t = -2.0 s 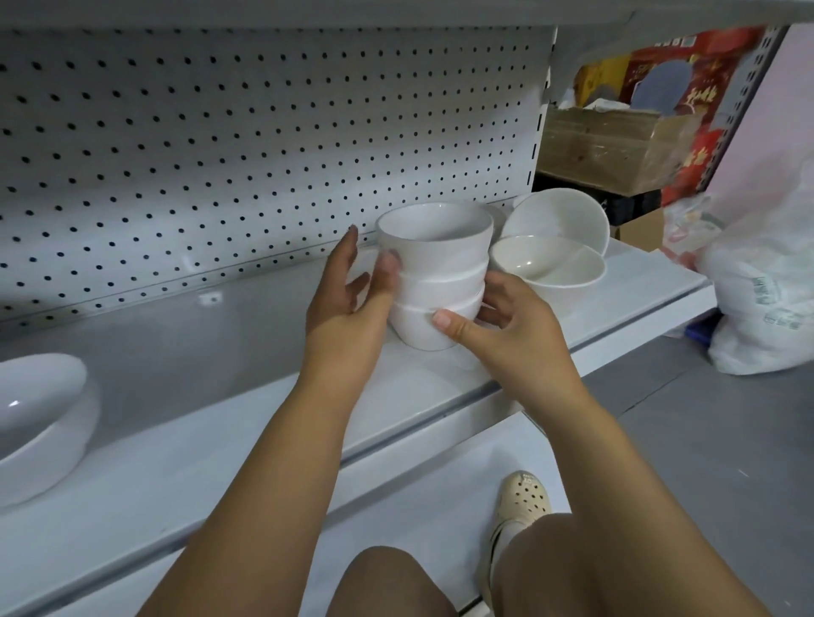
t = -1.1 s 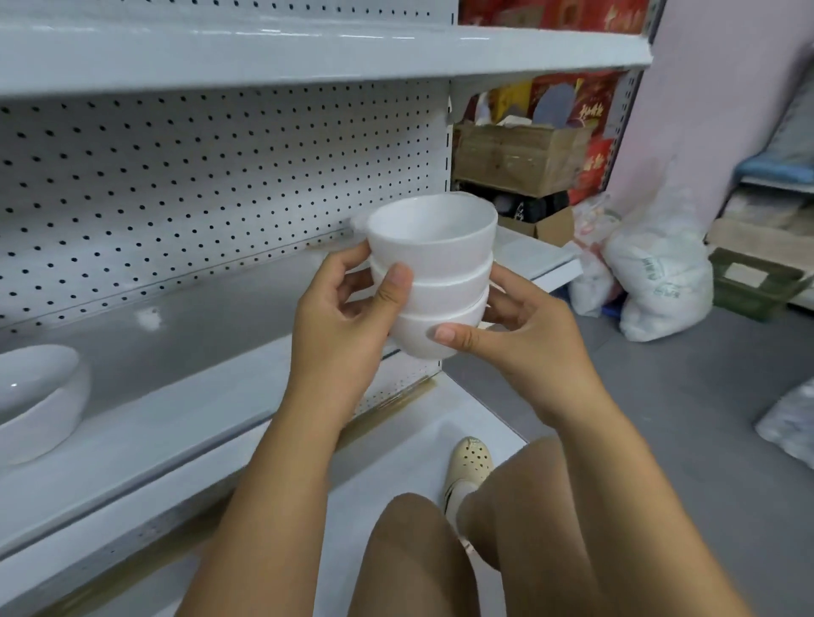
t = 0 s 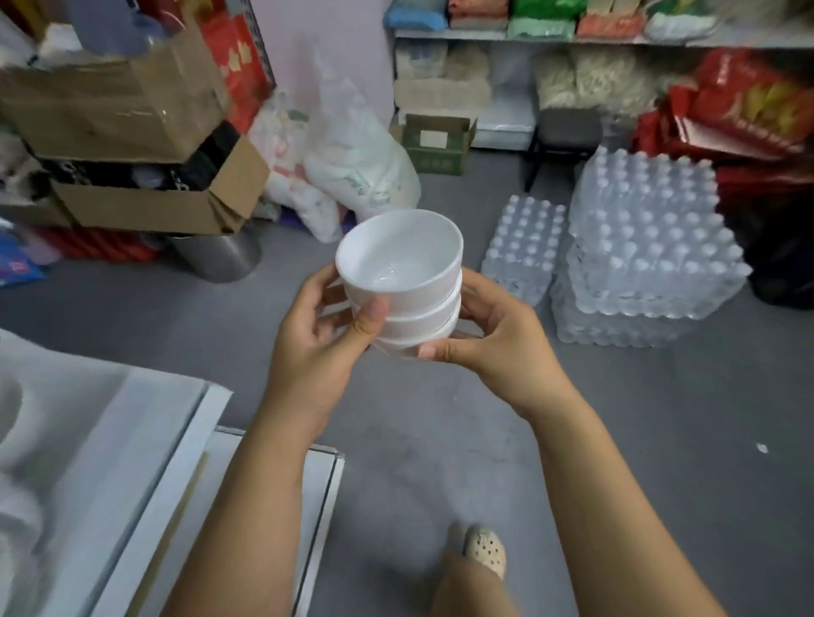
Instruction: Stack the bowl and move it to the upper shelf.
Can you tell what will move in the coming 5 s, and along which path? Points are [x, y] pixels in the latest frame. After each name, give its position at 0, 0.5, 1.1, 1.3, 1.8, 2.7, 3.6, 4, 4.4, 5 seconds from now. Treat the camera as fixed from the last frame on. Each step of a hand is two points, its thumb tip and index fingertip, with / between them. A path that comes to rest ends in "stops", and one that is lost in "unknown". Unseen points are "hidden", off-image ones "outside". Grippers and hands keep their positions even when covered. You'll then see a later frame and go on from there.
stack of three tall white bowls: [402, 280] [522, 91] outside outside outside outside outside outside outside outside
left hand: [381, 300]/[354, 263] outside outside outside outside outside outside outside outside outside
right hand: [422, 357]/[439, 272] [657, 26]/outside outside outside outside outside outside outside outside outside

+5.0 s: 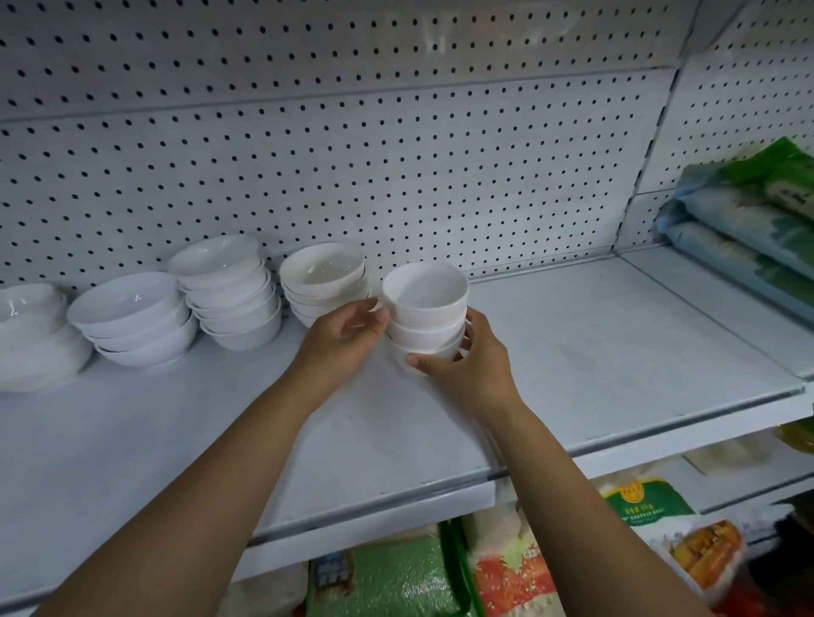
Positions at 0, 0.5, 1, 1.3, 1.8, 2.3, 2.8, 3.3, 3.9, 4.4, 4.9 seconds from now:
stack of three tall white bowls: [425, 315] [420, 272] [423, 264] [424, 269] [424, 269] hidden hidden hidden hidden hidden hidden
left hand: [391, 312]/[382, 303] [366, 384]/[339, 361] [360, 382]/[339, 361] [324, 419]/[312, 381] outside unknown
right hand: [409, 358]/[451, 307] [401, 306]/[443, 278] [400, 299]/[443, 270] [408, 351]/[448, 313] outside/[76, 534] unknown

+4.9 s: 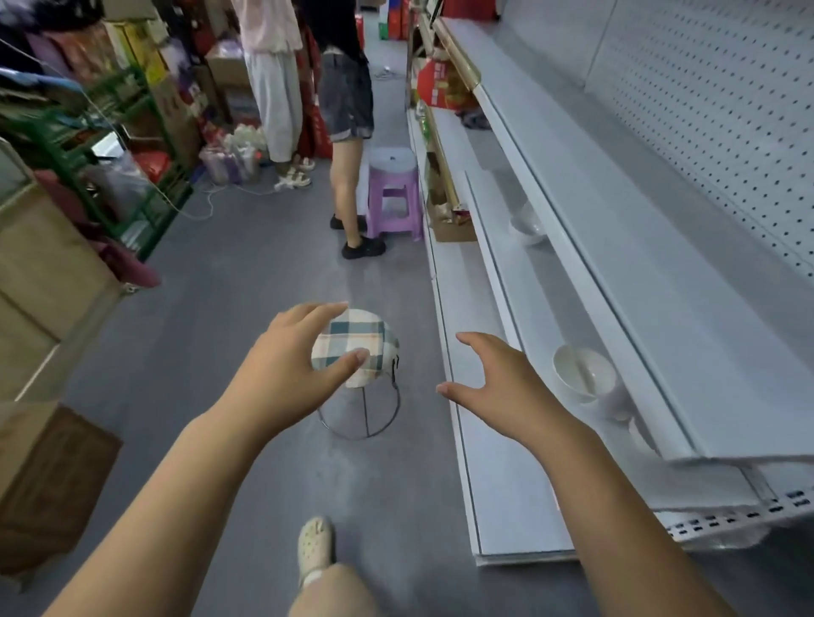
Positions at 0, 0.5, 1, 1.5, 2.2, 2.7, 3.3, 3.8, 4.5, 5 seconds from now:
shallow white bowl: [528, 230] [528, 230] [528, 230] [528, 230] [528, 230] [528, 230] [528, 230] [530, 232] [544, 244] [546, 236]
left hand: [363, 350]/[346, 300] [374, 213]/[380, 187] [457, 219]/[466, 203] [492, 241]/[502, 231] [500, 270]/[510, 263] [502, 231]/[506, 222] [521, 206]/[530, 203] [519, 210]/[530, 206] [525, 224]/[535, 212] [519, 228]/[527, 223]
right hand: [441, 383]/[459, 329] [425, 272]/[456, 253] [473, 279]/[502, 270] [501, 281]/[528, 278] [526, 286]/[531, 301] [520, 289]/[531, 301] [509, 235]/[531, 236] [517, 237]/[524, 239] [533, 246]/[539, 248] [532, 240]/[543, 240]

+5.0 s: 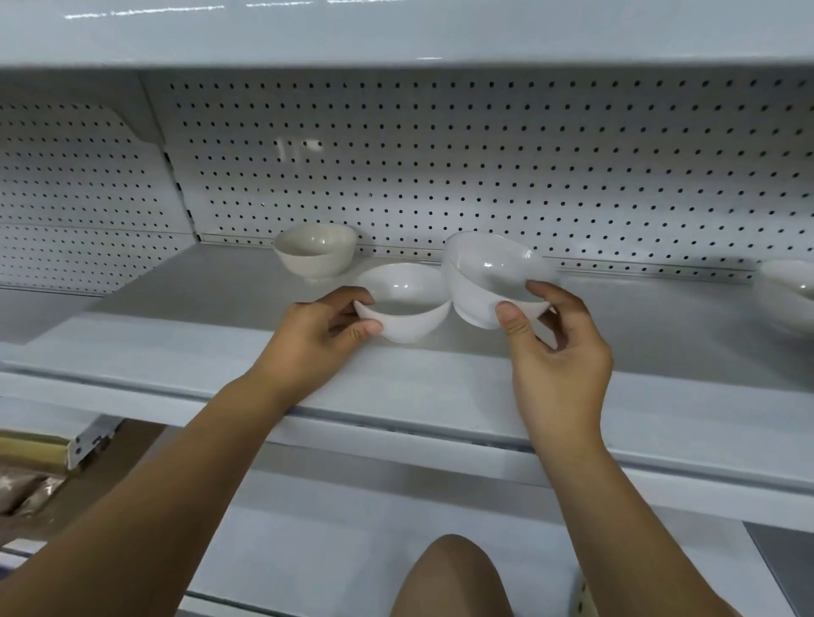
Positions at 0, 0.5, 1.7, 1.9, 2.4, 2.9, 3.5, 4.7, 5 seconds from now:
shallow white bowl: [496, 280] [480, 272] [506, 301] [570, 307] [725, 331] [733, 331] [745, 334] stops
shallow white bowl: [402, 302] [470, 338] [498, 348] [560, 354] [703, 383] [722, 382] [738, 386] stops
left hand: [375, 328]/[374, 306] [424, 348]/[382, 277] [490, 329]/[468, 282] [550, 334]/[530, 290] [727, 340]/[682, 301] [722, 346]/[685, 299] [749, 349]/[688, 297] [738, 351]/[689, 297] [743, 350]/[686, 297]
right hand: [506, 308]/[528, 286] [478, 307]/[517, 271] [540, 320]/[560, 290] [616, 321]/[639, 297] [773, 362]/[811, 340] outside outside outside outside

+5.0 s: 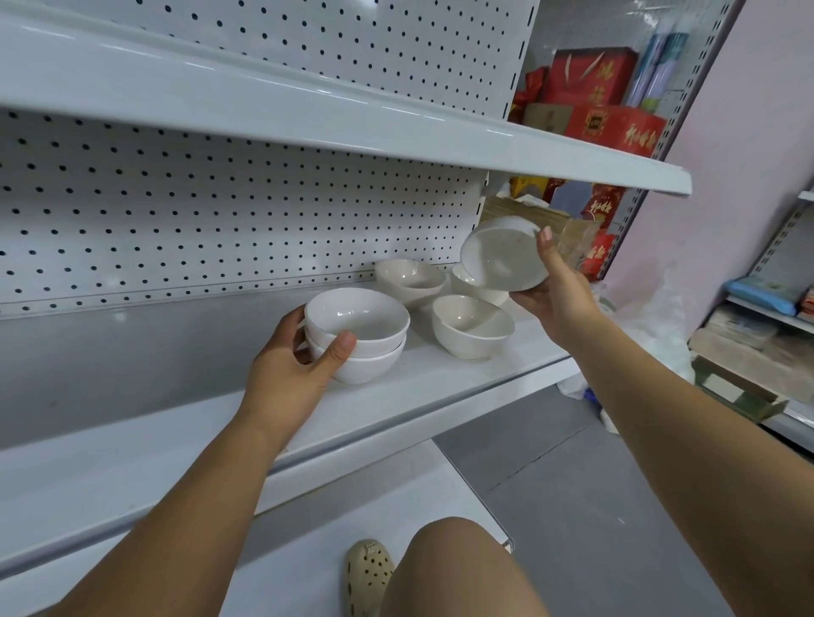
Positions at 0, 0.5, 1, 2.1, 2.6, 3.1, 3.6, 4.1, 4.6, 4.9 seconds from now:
shallow white bowl: [357, 322] [356, 323] [351, 331] [356, 340] [355, 345] [356, 344] [361, 341] [346, 408] outside [571, 584]
shallow white bowl: [360, 364] [359, 364] [366, 364] [358, 366] [357, 367] [357, 367] [359, 366] [347, 439] outside outside
shallow white bowl: [505, 254] [434, 264] [396, 276] [357, 302] [356, 301] [358, 301] [361, 304] [338, 345] [333, 482] [521, 442]
left hand: [352, 336]/[322, 303] [351, 330]/[326, 300] [364, 333]/[320, 269] [356, 332]/[314, 284] [353, 330]/[315, 288] [352, 327]/[316, 285] [348, 319]/[315, 289] [324, 371]/[280, 330] outside/[229, 478] [569, 528]/[470, 414]
right hand: [537, 230]/[519, 253] [470, 214]/[453, 252] [404, 218]/[414, 273] [406, 269]/[379, 284] [414, 253]/[380, 283] [424, 265]/[383, 284] [356, 338]/[387, 302] [320, 449]/[373, 335] outside/[404, 448] [494, 610]/[569, 426]

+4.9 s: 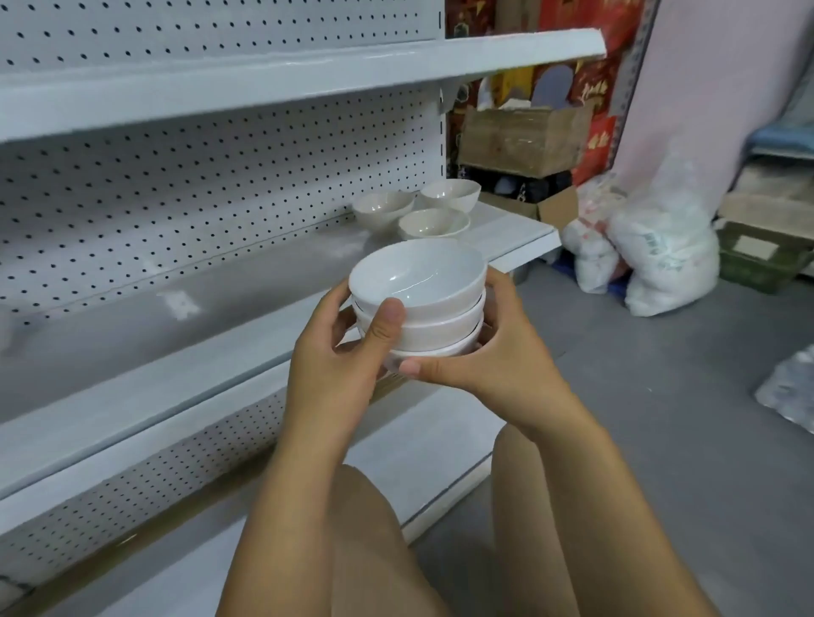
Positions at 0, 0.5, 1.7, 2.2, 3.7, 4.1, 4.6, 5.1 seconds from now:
shallow white bowl: [418, 328] [650, 178] outside outside outside outside outside outside
shallow white bowl: [421, 355] [640, 205] outside outside outside outside outside outside
shallow white bowl: [418, 280] [658, 153] outside outside outside outside outside outside
left hand: [404, 295]/[373, 266] [641, 157]/[614, 149] outside outside outside outside outside outside
right hand: [404, 371]/[458, 265] [624, 211]/[701, 154] outside outside outside outside outside outside

